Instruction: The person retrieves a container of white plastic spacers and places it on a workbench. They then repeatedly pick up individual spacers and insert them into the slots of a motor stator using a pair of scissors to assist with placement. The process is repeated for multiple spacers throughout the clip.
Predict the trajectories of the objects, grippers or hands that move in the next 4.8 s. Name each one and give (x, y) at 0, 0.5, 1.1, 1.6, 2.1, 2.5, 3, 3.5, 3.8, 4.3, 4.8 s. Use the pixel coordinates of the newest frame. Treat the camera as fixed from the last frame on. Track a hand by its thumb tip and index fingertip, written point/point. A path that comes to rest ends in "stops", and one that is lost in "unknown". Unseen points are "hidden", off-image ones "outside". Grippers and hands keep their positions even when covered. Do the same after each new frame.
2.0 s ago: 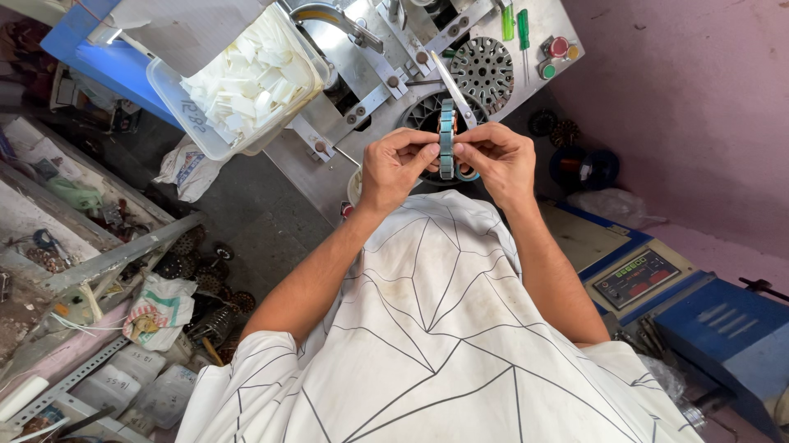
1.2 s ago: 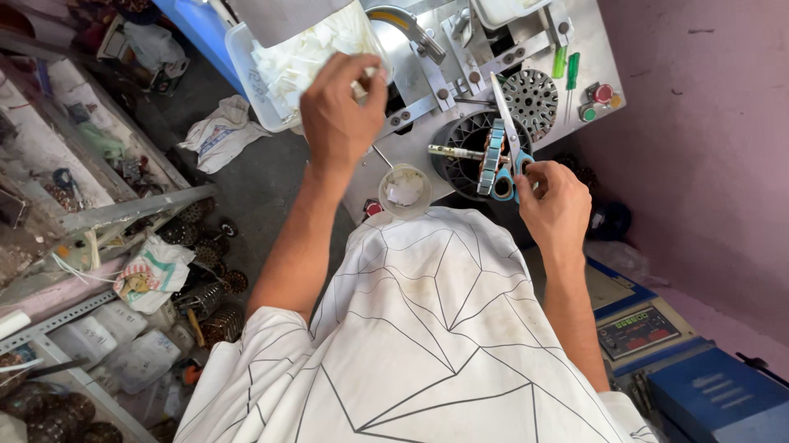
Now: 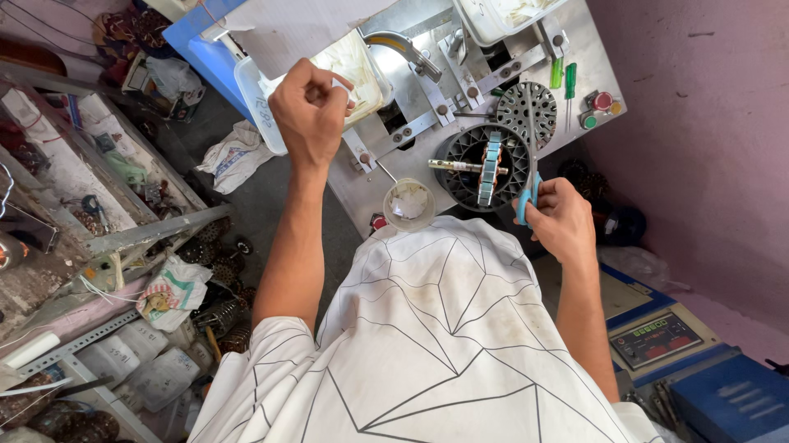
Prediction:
blue-handled scissors: (533, 158) (519, 180) (495, 174) (494, 174) (500, 172) (503, 163) (514, 155) stops
white plastic spacer: (341, 85) (457, 96) (479, 91) (478, 93) (481, 99) (500, 133) (522, 171) (519, 173) (513, 186) (524, 161) (507, 159)
left hand: (337, 84)/(336, 89) (456, 95)/(455, 80) (487, 91)/(484, 68) (483, 95)/(480, 78) (490, 100)/(485, 84) (505, 133)/(502, 131) (513, 177)/(515, 167) (510, 174)/(513, 165) (500, 192)/(505, 183) (506, 201)/(513, 147) (500, 206)/(509, 138)
right hand: (519, 202)/(533, 195) (496, 239)/(495, 206) (477, 226)/(484, 214) (475, 228)/(483, 217) (482, 226)/(490, 216) (493, 205)/(506, 189) (522, 174)/(530, 172) (524, 178)/(527, 172) (516, 191)/(519, 186) (525, 174)/(530, 157) (510, 169)/(511, 158)

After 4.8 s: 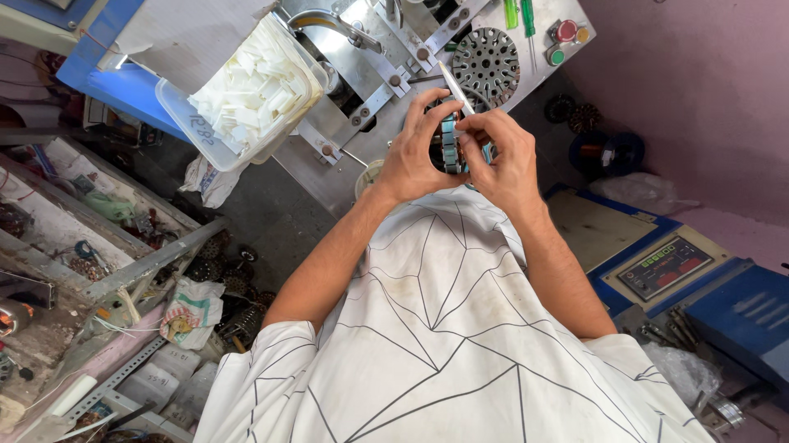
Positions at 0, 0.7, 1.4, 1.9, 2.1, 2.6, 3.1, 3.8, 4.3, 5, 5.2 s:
blue-handled scissors: (467, 112) (467, 112) (467, 112) (467, 112) (467, 131) (469, 129) (497, 133) (445, 152) (437, 152) (455, 143) (476, 126)
white plastic spacer: hidden hidden hidden hidden hidden hidden (314, 96) (402, 75) (397, 77) (400, 77) (417, 88)
left hand: (466, 177)/(458, 105) (440, 147)/(440, 132) (438, 139)/(439, 131) (271, 88)/(253, 80) (271, 92)/(249, 79) (260, 82)/(252, 85) (321, 105)/(299, 100) (408, 79)/(406, 59) (405, 78)/(399, 61) (407, 81)/(398, 62) (421, 97)/(416, 75)
right hand: (465, 138)/(463, 126) (465, 134)/(463, 128) (458, 138)/(458, 133) (471, 167)/(481, 152) (472, 171)/(486, 156) (473, 177)/(494, 152) (490, 184)/(499, 165) (438, 216)/(443, 198) (432, 212)/(441, 200) (445, 198)/(460, 190) (469, 167)/(494, 152)

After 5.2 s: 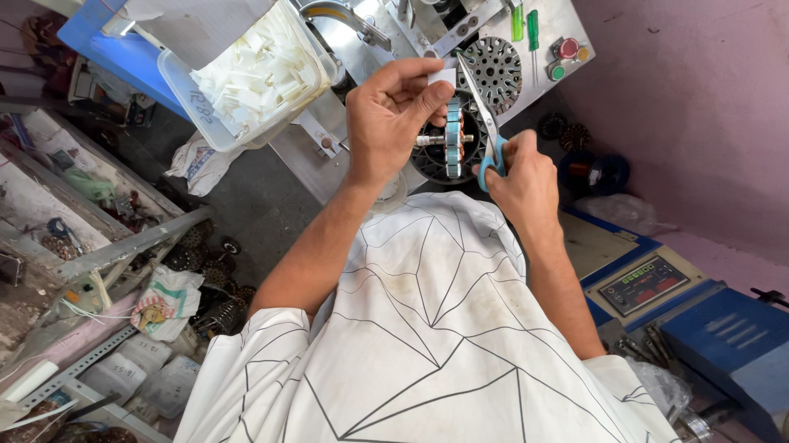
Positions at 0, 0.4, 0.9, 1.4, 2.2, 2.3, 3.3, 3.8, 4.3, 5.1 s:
white plastic spacer: (441, 79) (478, 127) (498, 144) (490, 147) (477, 157) (478, 154) (470, 141) (467, 136) hidden hidden
left hand: (445, 88)/(441, 66) (467, 118)/(468, 124) (492, 143)/(487, 136) (480, 146)/(480, 141) (467, 162)/(465, 161) (470, 158)/(470, 152) (476, 176)/(475, 107) (447, 143)/(450, 132) (447, 142)/(451, 133) (290, 65)/(283, 49)
right hand: (478, 166)/(503, 153) (491, 135)/(494, 126) (503, 143)/(507, 139) (494, 150)/(500, 145) (479, 162)/(486, 148) (483, 155)/(487, 142) (477, 139)/(482, 130) (474, 141)/(475, 130) (465, 143)/(470, 135) (479, 164)/(497, 151)

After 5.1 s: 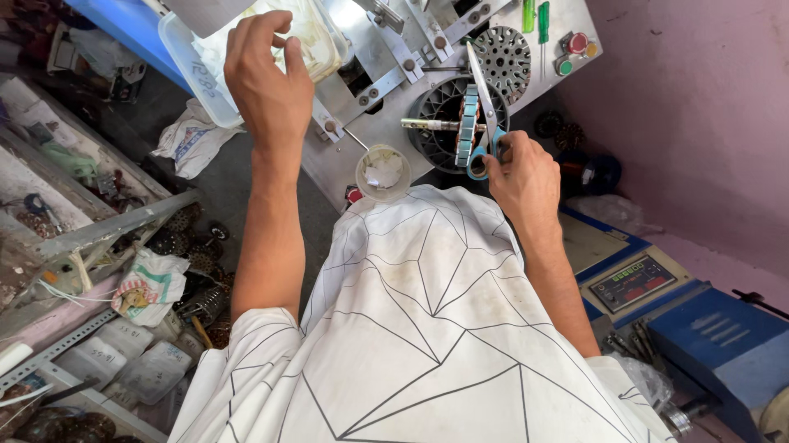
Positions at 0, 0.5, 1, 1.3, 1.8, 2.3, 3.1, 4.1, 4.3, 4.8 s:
blue-handled scissors: (489, 114) (497, 125) (509, 128) (510, 135) (511, 141) (471, 143) (469, 141) (501, 112) (502, 112) (527, 102)
white plastic spacer: hidden hidden hidden hidden (409, 56) (440, 52) (435, 58) (469, 130) (470, 136) (482, 151)
left hand: (296, 40)/(289, 22) (301, 46)/(291, 31) (279, 24)/(274, 19) (264, 18)/(261, 16) (418, 60)/(418, 37) (447, 58)/(442, 35) (444, 62)/(439, 43) (471, 126)/(477, 110) (474, 132)/(479, 122) (485, 170)/(487, 156)
right hand: (484, 157)/(503, 145) (491, 168)/(515, 150) (508, 172)/(523, 162) (509, 175)/(521, 166) (499, 212)/(480, 170) (453, 205)/(458, 185) (454, 203)/(459, 184) (498, 147)/(502, 143) (498, 143)/(501, 142) (482, 183)/(487, 173)

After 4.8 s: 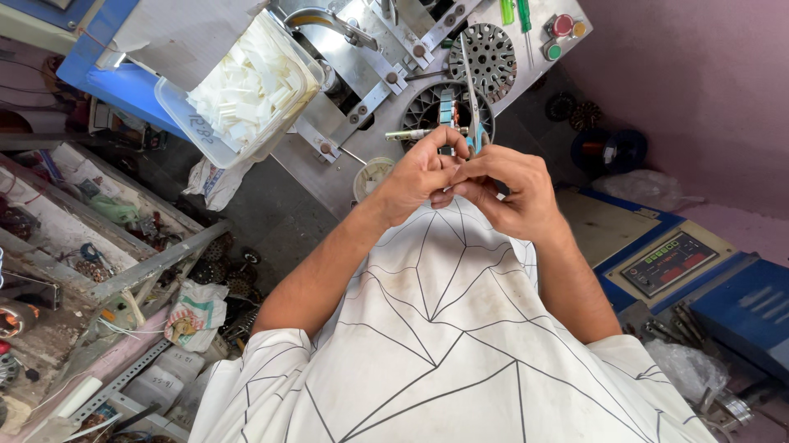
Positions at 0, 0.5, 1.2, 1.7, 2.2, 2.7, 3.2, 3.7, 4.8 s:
blue-handled scissors: (475, 110) (475, 110) (475, 110) (475, 110) (475, 110) (475, 110) (475, 110) (475, 110) (506, 146)
motor stator with shaft: (446, 124) (446, 124) (446, 124) (447, 128) (449, 135) (446, 131) (445, 132) (437, 131) (417, 132)
white plastic spacer: (452, 152) (466, 164) (461, 161) (460, 111) (457, 120) (455, 128) hidden hidden hidden
left hand: (462, 169)/(462, 156) (459, 164)/(458, 156) (456, 164)/(451, 163) (469, 175)/(447, 74) (468, 180)/(455, 95) (436, 133)/(438, 126) (437, 134)/(440, 126) (425, 128)/(423, 113) (318, 94)/(302, 88)
right hand: (457, 183)/(459, 173) (473, 169)/(480, 163) (467, 166)/(472, 157) (465, 118)/(467, 103) (462, 125)/(463, 118) (461, 131)/(464, 121) (454, 135)/(457, 127) (457, 133)/(459, 123) (511, 179)/(517, 174)

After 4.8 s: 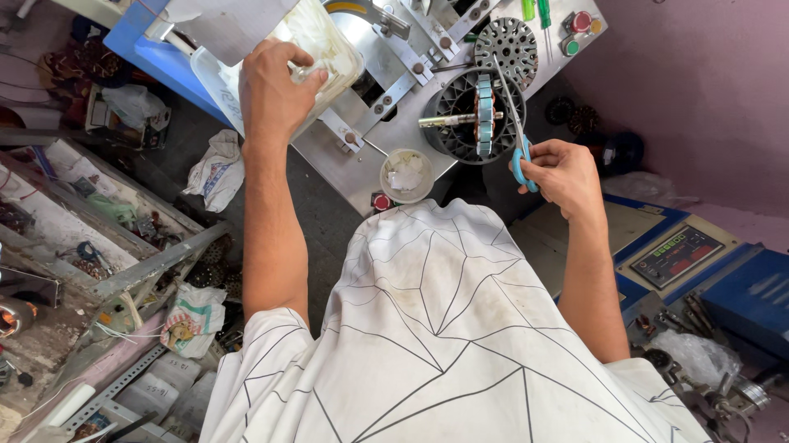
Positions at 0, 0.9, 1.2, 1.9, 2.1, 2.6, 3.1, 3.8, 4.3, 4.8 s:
blue-handled scissors: (517, 126) (570, 195) (522, 166) (464, 142) (463, 144) (485, 129) (482, 76) stops
motor stator with shaft: (485, 117) (485, 117) (485, 117) (485, 117) (485, 117) (485, 117) (485, 117) (485, 117) (485, 117) (469, 71)
white plastic spacer: (308, 69) (268, 64) (415, 94) (438, 68) (439, 71) (441, 70) (423, 125) (467, 133) (462, 144) (476, 81)
left hand: (323, 72)/(307, 65) (272, 62)/(263, 51) (416, 89)/(415, 72) (444, 71)/(441, 55) (443, 74)/(441, 57) (439, 75)/(433, 68) (415, 121)/(417, 126) (464, 135)/(461, 130) (453, 145)/(454, 145) (479, 126)/(450, 37)
right hand: (518, 162)/(523, 158) (508, 240)/(525, 220) (494, 221)/(492, 193) (448, 212)/(456, 196) (446, 213)/(455, 199) (464, 180)/(488, 184) (460, 138)/(467, 119) (476, 136)/(480, 134) (463, 150)/(472, 147) (479, 89)/(483, 68)

